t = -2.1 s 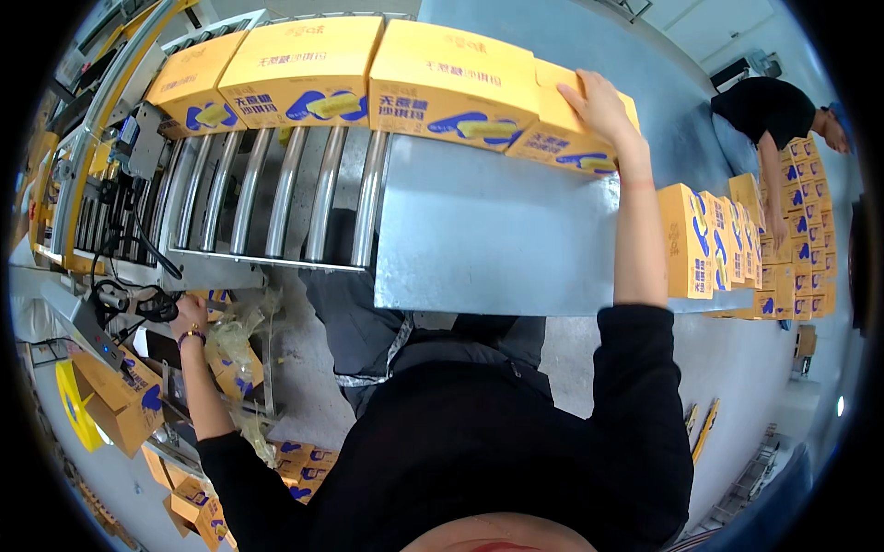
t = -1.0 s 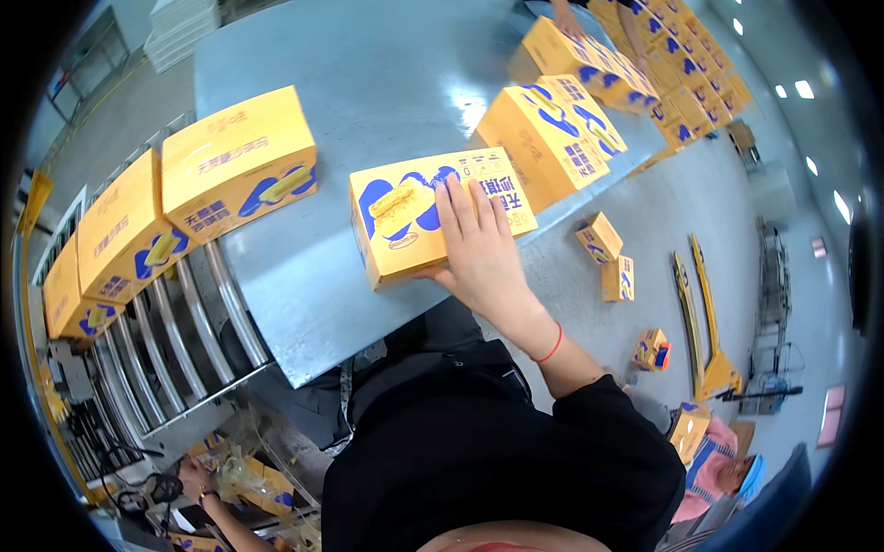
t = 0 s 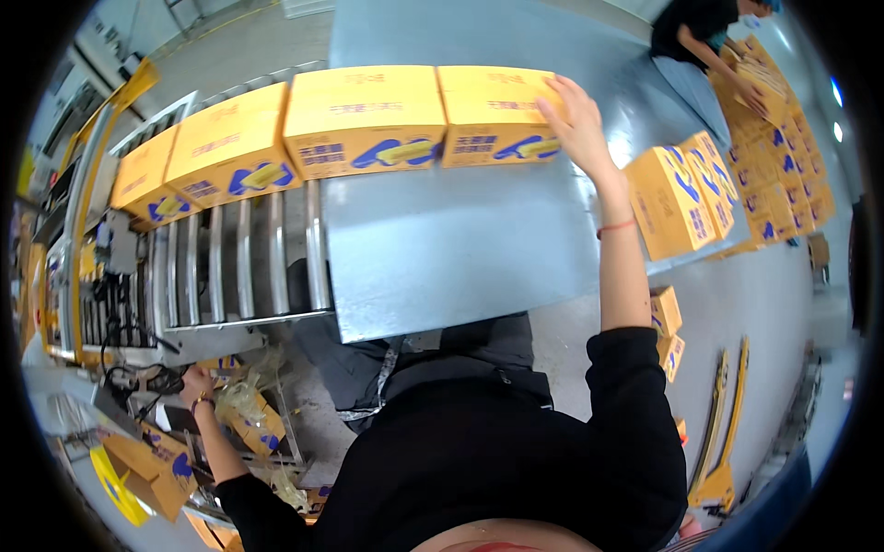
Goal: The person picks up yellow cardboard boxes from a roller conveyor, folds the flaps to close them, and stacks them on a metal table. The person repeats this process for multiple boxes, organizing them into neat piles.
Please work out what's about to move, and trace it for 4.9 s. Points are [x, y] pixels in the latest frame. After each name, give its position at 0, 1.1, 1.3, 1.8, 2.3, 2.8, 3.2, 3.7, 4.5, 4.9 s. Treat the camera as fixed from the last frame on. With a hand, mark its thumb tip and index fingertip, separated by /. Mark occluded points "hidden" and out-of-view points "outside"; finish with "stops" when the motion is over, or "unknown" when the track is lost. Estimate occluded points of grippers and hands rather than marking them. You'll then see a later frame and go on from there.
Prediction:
yellow cardboard box: [500, 116] [647, 223] [661, 196] [661, 196] [661, 196] [661, 196] [661, 196] [661, 196] hidden hidden
yellow cardboard box: [366, 120] [366, 120] [366, 120] [399, 170] [536, 188] [663, 209] [658, 178] stops
yellow cardboard box: [232, 146] [232, 146] [232, 146] [232, 146] [232, 146] [232, 146] [503, 113] [490, 173] [617, 193] [617, 193]
yellow cardboard box: [149, 179] [149, 179] [149, 179] [149, 179] [149, 179] [149, 179] [149, 179] [149, 179] [149, 179] [422, 128]
right hand: [550, 100]/[560, 80] [648, 199]/[681, 176] [594, 122]/[615, 98] [519, 150]/[527, 113] [541, 230]/[576, 160] [654, 198]/[687, 188] [477, 83]/[486, 61] [517, 230]/[511, 145] [579, 113]/[591, 95] [463, 110]/[475, 82]

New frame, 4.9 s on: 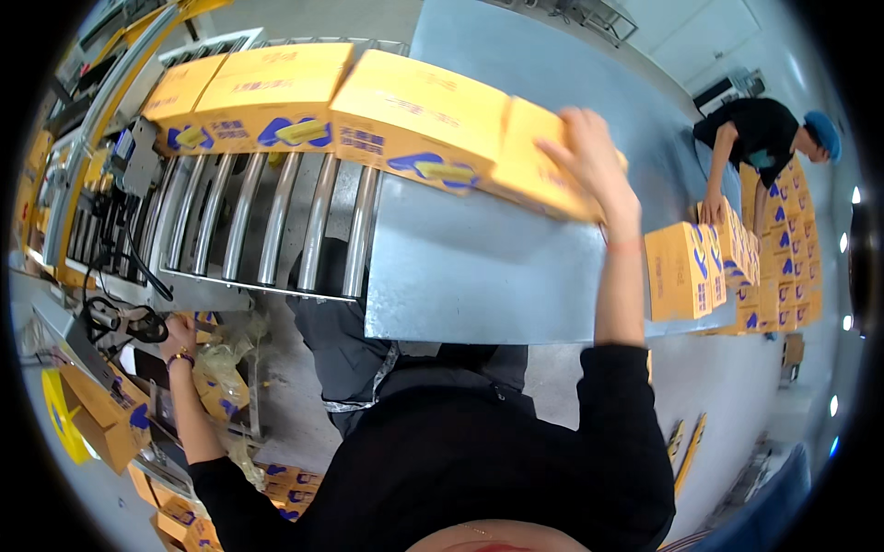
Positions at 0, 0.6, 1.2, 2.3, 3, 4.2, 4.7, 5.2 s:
yellow cardboard box: [555, 163] [617, 257] [708, 269] [708, 269] [708, 269] hidden hidden hidden
yellow cardboard box: [418, 121] [418, 121] [456, 149] [669, 298] stops
yellow cardboard box: [274, 99] [274, 99] [274, 99] [274, 99] [357, 226] [635, 299] stops
yellow cardboard box: [180, 105] [180, 105] [180, 105] [180, 105] [180, 105] [426, 132] [443, 227] [653, 264]
right hand: [540, 142]/[556, 118] [615, 271]/[651, 236] [510, 115]/[517, 107] [604, 154]/[613, 134] [468, 231]/[466, 145] [468, 108]/[486, 70] [490, 242]/[506, 161] [665, 261]/[691, 249]

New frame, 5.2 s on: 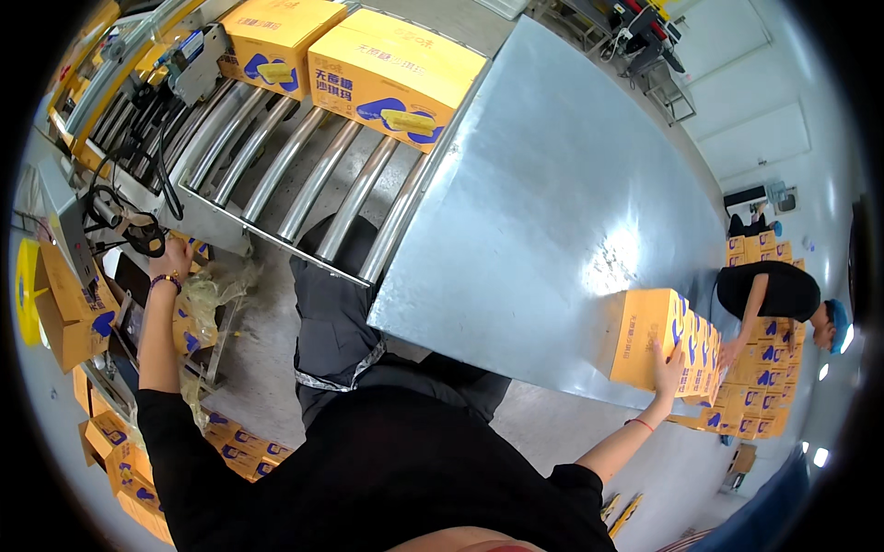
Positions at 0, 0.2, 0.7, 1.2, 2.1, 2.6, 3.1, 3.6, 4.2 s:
yellow cardboard box: [646, 338] [653, 339] [662, 359] [662, 359] [662, 359] [662, 359] [662, 359] hidden hidden
yellow cardboard box: [394, 79] [394, 79] [486, 125] [485, 250] [639, 344] stops
yellow cardboard box: [280, 44] [280, 44] [280, 44] [280, 44] [280, 44] [348, 139] [560, 260] [632, 309] [632, 309]
yellow cardboard box: hidden hidden [268, 43] [268, 43] [268, 43] [268, 43] [268, 43] [268, 43] [362, 101]
right hand: [655, 338]/[680, 334] [660, 301]/[681, 296] [501, 96]/[523, 79] [487, 284]/[514, 202] [590, 159]/[604, 133] [386, 140]/[398, 76] [556, 266]/[593, 224] [612, 228]/[635, 212] [385, 108]/[411, 48]

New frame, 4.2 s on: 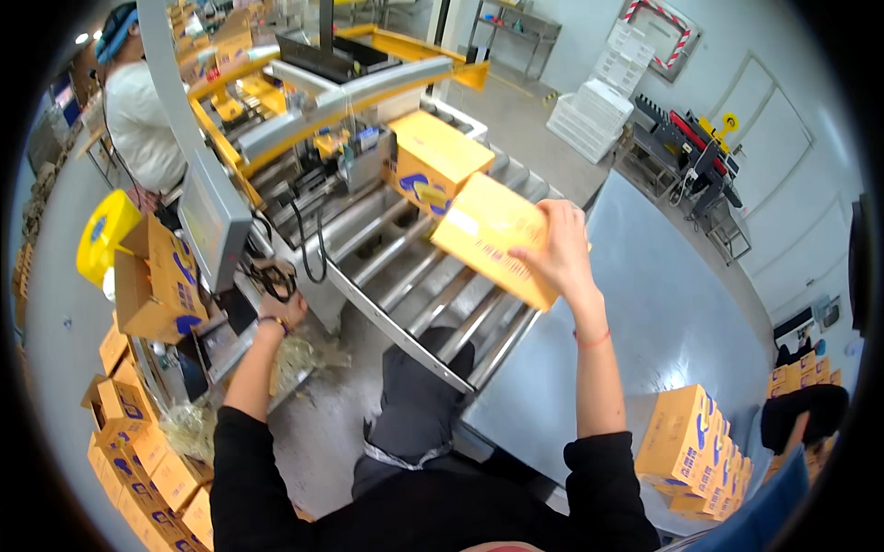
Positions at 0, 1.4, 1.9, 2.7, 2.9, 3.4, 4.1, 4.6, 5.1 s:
yellow cardboard box: [504, 241] [586, 420] [587, 407] [604, 408] [601, 409] [602, 412] [598, 418] [593, 416] [590, 430]
left hand: [299, 294]/[293, 296] [342, 347]/[334, 352] [515, 402]/[525, 391] [550, 417]/[554, 411] [536, 441]/[537, 433] [551, 420]/[557, 410] [538, 426]/[537, 419] [534, 437]/[537, 433] [536, 416]/[527, 422]
right hand: [515, 250]/[541, 204] [637, 456]/[629, 404] [614, 356]/[604, 360] [608, 360]/[602, 363] [611, 359]/[607, 366] [609, 359]/[607, 365] [605, 365]/[604, 370] [607, 363]/[603, 371] [620, 386]/[614, 394]

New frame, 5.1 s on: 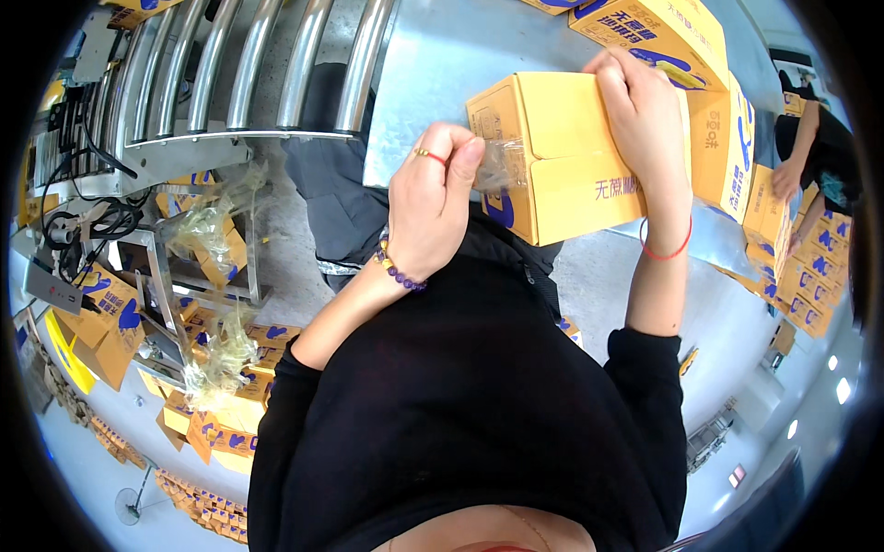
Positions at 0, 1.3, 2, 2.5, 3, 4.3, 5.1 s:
yellow cardboard box: [721, 149] [721, 149] [721, 149] [740, 202] [755, 239] [755, 239] hidden
yellow cardboard box: [573, 155] [550, 166] hidden [782, 299] [810, 302] [841, 296] [841, 296]
yellow cardboard box: hidden hidden outside outside outside [714, 173] [790, 263]
yellow cardboard box: hidden hidden outside outside outside outside [712, 33]
left hand: [471, 141]/[465, 153] [499, 95]/[495, 41] [504, 144]/[497, 123] [555, 279]/[610, 182] [632, 210]/[684, 199] [162, 185]/[162, 196] [168, 175]/[161, 180]
right hand: [608, 58]/[602, 73] [632, 75]/[615, 84] [638, 185]/[672, 176] [738, 172]/[763, 167] [657, 240]/[712, 212] [625, 177]/[694, 117] outside

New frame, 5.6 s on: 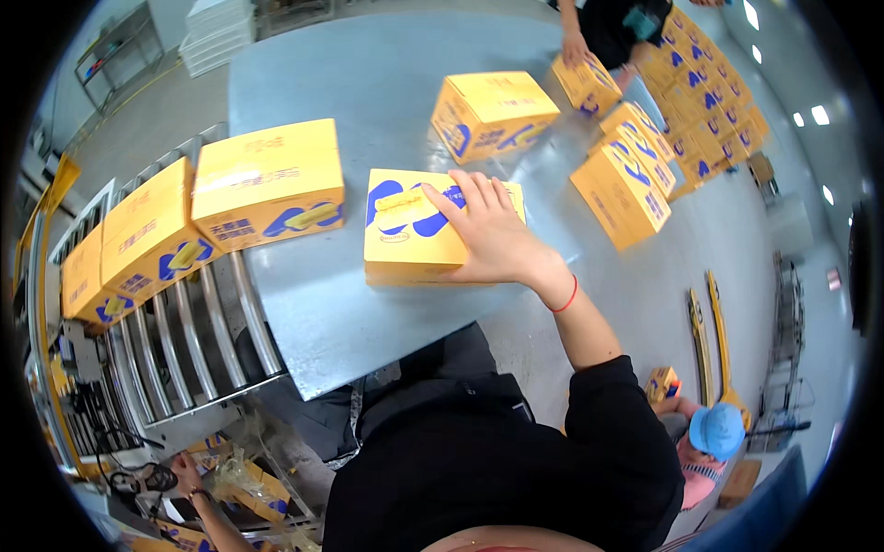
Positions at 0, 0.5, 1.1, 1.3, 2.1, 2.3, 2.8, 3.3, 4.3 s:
yellow cardboard box: [442, 228] [592, 190] [481, 300] [481, 300] [481, 300] [481, 300] hidden hidden hidden
yellow cardboard box: [269, 184] [269, 184] [248, 199] [229, 280] [574, 207] [600, 180] [619, 179] stops
yellow cardboard box: [149, 232] [149, 232] [149, 232] [149, 232] [149, 232] [149, 232] [262, 185] [306, 243] [615, 187]
right hand: [451, 266]/[433, 182] [599, 199]/[626, 175] [259, 165]/[270, 119] [300, 256]/[260, 185] [589, 217]/[599, 174] [596, 177]/[602, 152] [261, 151]/[259, 108] [346, 263]/[299, 191] [489, 86]/[497, 69]

